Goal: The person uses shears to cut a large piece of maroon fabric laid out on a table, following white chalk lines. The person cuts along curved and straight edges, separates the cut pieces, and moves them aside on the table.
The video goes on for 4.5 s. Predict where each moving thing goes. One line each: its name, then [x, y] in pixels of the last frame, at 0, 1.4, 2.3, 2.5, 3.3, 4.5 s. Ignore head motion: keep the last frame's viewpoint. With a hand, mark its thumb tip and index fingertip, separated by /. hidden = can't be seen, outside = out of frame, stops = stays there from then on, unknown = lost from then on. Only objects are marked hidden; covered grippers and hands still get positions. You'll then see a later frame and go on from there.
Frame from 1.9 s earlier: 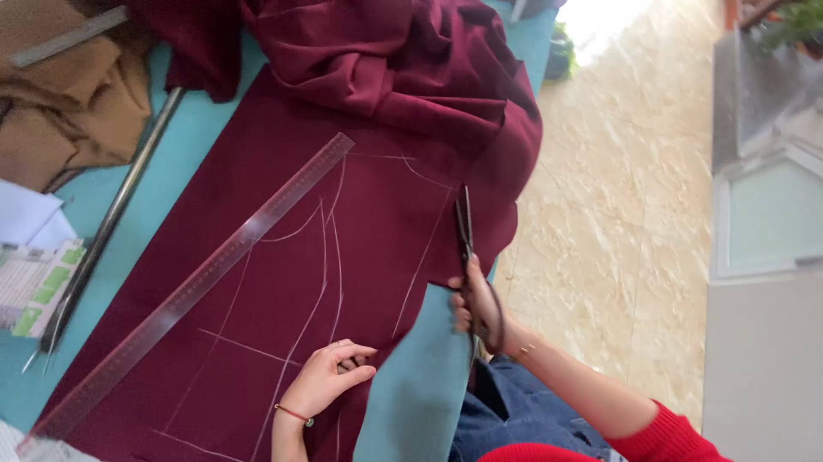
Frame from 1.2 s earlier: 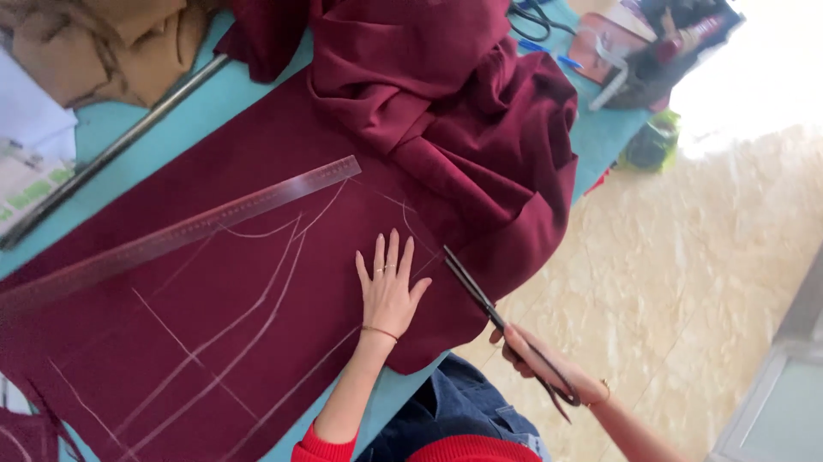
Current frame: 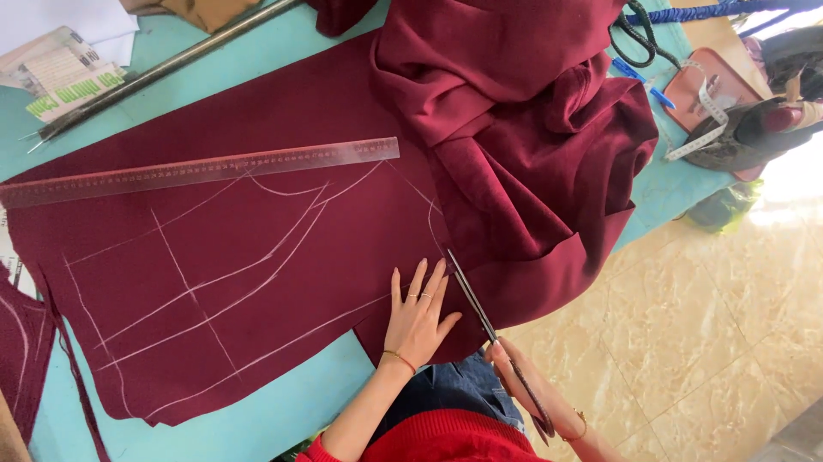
large tailor's shears: [499, 344] [478, 329] [460, 317] [455, 311] [422, 306] [423, 301]
large chalk-marked maroon fabric: [354, 225] [354, 225] [354, 225] [354, 225] [330, 211] [332, 205]
left hand: [461, 312]/[446, 274] [455, 310]/[443, 273] [441, 309]/[431, 265] [437, 310]/[431, 267] [407, 301]/[407, 261] [408, 294]/[413, 258]
right hand: [494, 342]/[492, 369] [467, 320]/[476, 353] [453, 305]/[450, 342] [447, 300]/[450, 335] [419, 295]/[406, 320] [435, 287]/[413, 318]

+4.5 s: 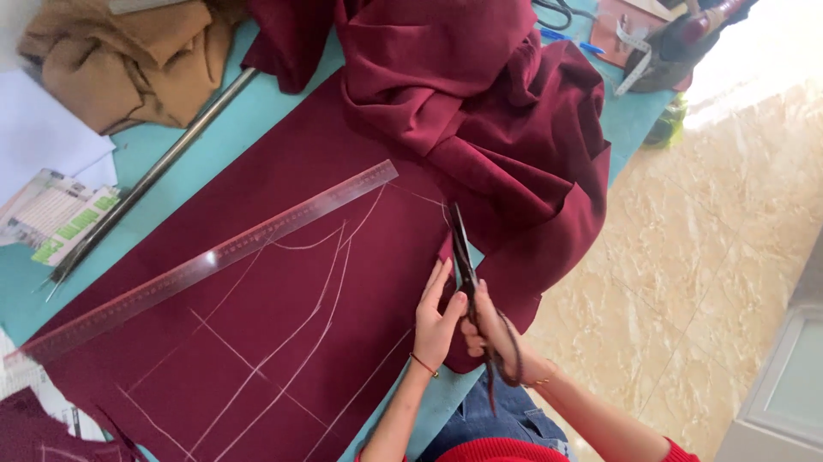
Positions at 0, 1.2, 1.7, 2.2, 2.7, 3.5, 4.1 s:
large tailor's shears: [473, 295] [512, 228] [511, 225] [499, 215] [496, 217] [479, 206] [473, 204]
large chalk-marked maroon fabric: [360, 241] [375, 212] stops
left hand: [460, 293]/[449, 261] [463, 245]/[426, 218] [464, 241]/[427, 214] [465, 238]/[427, 212] [443, 226]/[402, 203] [421, 212]/[380, 192] [423, 211]/[380, 191]
right hand: [479, 278]/[470, 314] [511, 231]/[519, 255] [504, 224]/[530, 238] [494, 217]/[514, 235] [490, 221]/[516, 231] [474, 213]/[494, 226] [466, 208]/[493, 221]

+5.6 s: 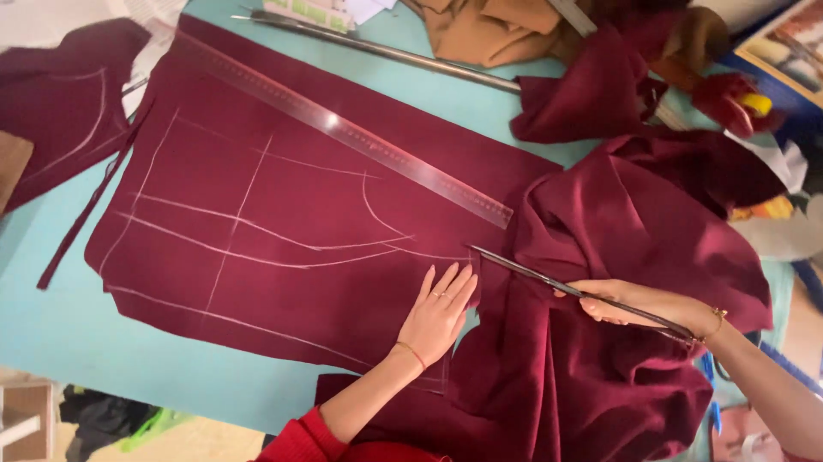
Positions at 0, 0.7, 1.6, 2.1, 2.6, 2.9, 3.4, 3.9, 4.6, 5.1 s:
large tailor's shears: [579, 293] [557, 255] [551, 262] [536, 264] [524, 267] [521, 267] [514, 268] [516, 260] [474, 234] [464, 239]
left hand: [464, 309]/[476, 277] [467, 310]/[479, 282] [468, 311]/[478, 283] [471, 312]/[482, 284] [472, 315]/[481, 285] [467, 309]/[483, 284] [468, 310]/[482, 284] [479, 319]/[479, 284] [481, 331]/[478, 284] [480, 331]/[477, 286]
right hand: [581, 310]/[553, 308] [559, 272]/[532, 273] [546, 278]/[559, 284] [523, 275]/[550, 280] [512, 281]/[539, 282] [509, 278]/[525, 286] [501, 280]/[526, 285] [516, 270]/[537, 276] [475, 255]/[491, 249] [467, 252]/[496, 243]

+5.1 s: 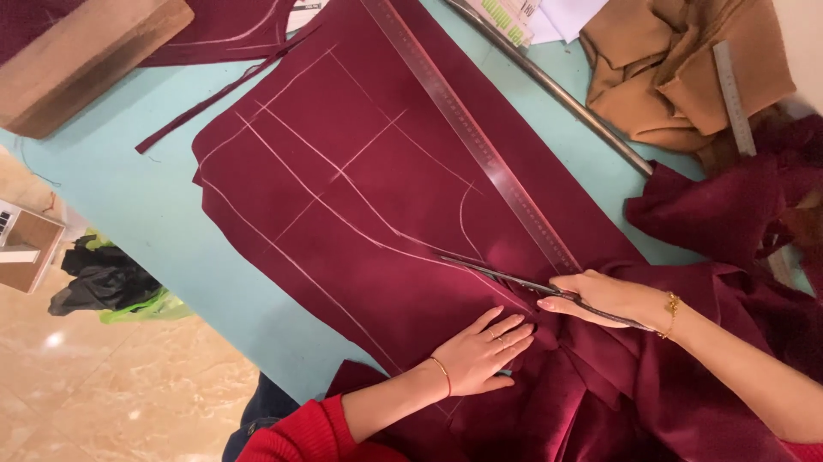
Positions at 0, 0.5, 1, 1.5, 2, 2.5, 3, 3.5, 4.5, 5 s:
large tailor's shears: [545, 290] [519, 284] [508, 285] [480, 283] [450, 276] [432, 273] [404, 263] [388, 257] [391, 252] [386, 249]
left hand: [514, 383]/[530, 339] [514, 385]/[530, 340] [513, 386]/[529, 342] [511, 387]/[528, 343] [511, 385]/[527, 339] [511, 385]/[528, 339] [513, 383]/[529, 338] [513, 386]/[528, 339] [208, 137]/[172, 106] [207, 143]/[179, 99]
right hand: [542, 303]/[577, 309] [514, 300]/[545, 298] [500, 300]/[534, 300] [473, 295]/[509, 301] [437, 288]/[471, 296] [417, 282]/[451, 294] [395, 265]/[419, 294] [371, 255]/[396, 283] [379, 256]/[395, 280] [373, 257]/[390, 275]

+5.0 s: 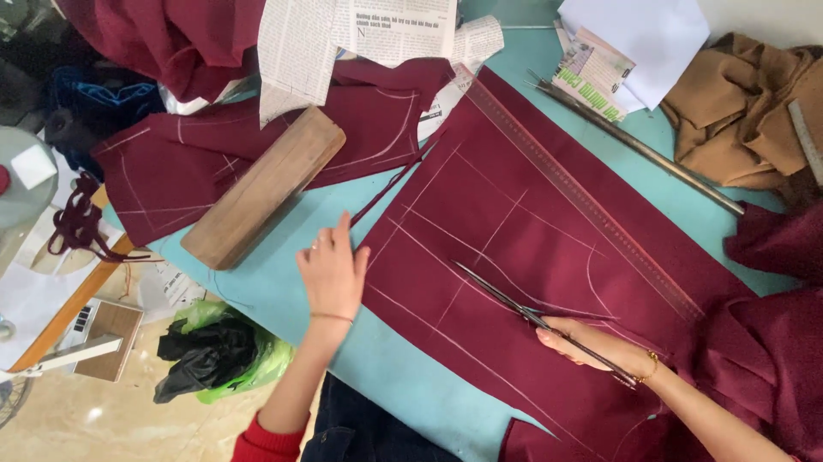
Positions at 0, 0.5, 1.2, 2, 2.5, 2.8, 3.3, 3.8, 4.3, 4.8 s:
large tailor's shears: [540, 321] [516, 306] [500, 294] [476, 273] [472, 272] [472, 273] [521, 381] outside outside outside
left hand: [366, 249]/[346, 217] [422, 269]/[400, 228] [422, 270]/[395, 228] [420, 271]/[392, 228] [421, 271]/[393, 228] [422, 271]/[394, 228] [422, 273]/[395, 234] [511, 372]/[505, 330] outside/[564, 425] outside/[540, 459]
right hand: [533, 331]/[548, 344] [513, 320]/[520, 336] [489, 297]/[497, 314] [458, 273]/[476, 295] [459, 276]/[477, 297] [456, 273]/[475, 296] [509, 400]/[531, 408] outside outside outside

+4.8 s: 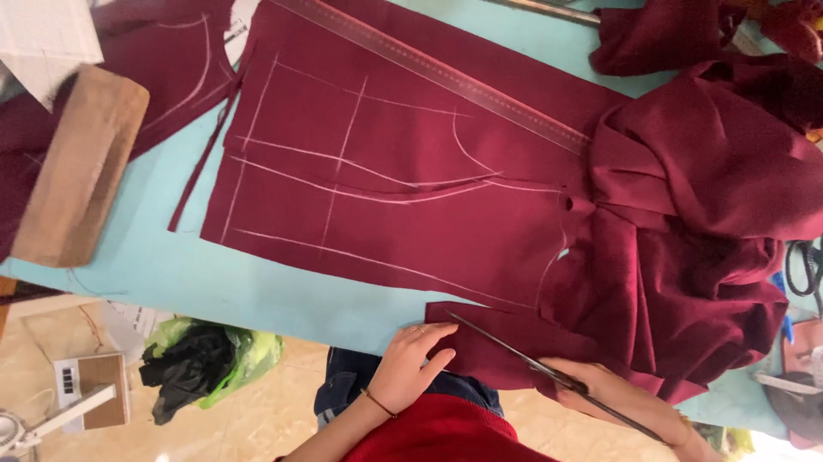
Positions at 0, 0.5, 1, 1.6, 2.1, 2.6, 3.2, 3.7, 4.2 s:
large tailor's shears: [550, 372] [625, 367] [663, 362] [650, 345] [628, 339] [621, 336] [615, 334] [600, 334] [600, 339]
left hand: [451, 350]/[458, 327] [499, 347]/[481, 330] [537, 349]/[510, 324] [513, 331]/[513, 321] [517, 326]/[515, 314] [515, 327]/[513, 311] [509, 325]/[504, 325] [513, 323]/[502, 326] [505, 320]/[503, 324]
right hand: [555, 389]/[531, 367] [644, 378]/[597, 363] [696, 361]/[638, 358] [683, 342]/[613, 353] [656, 349]/[601, 347] [638, 349]/[602, 351] [612, 345]/[621, 352] [600, 345]/[617, 349] [596, 349]/[616, 354]

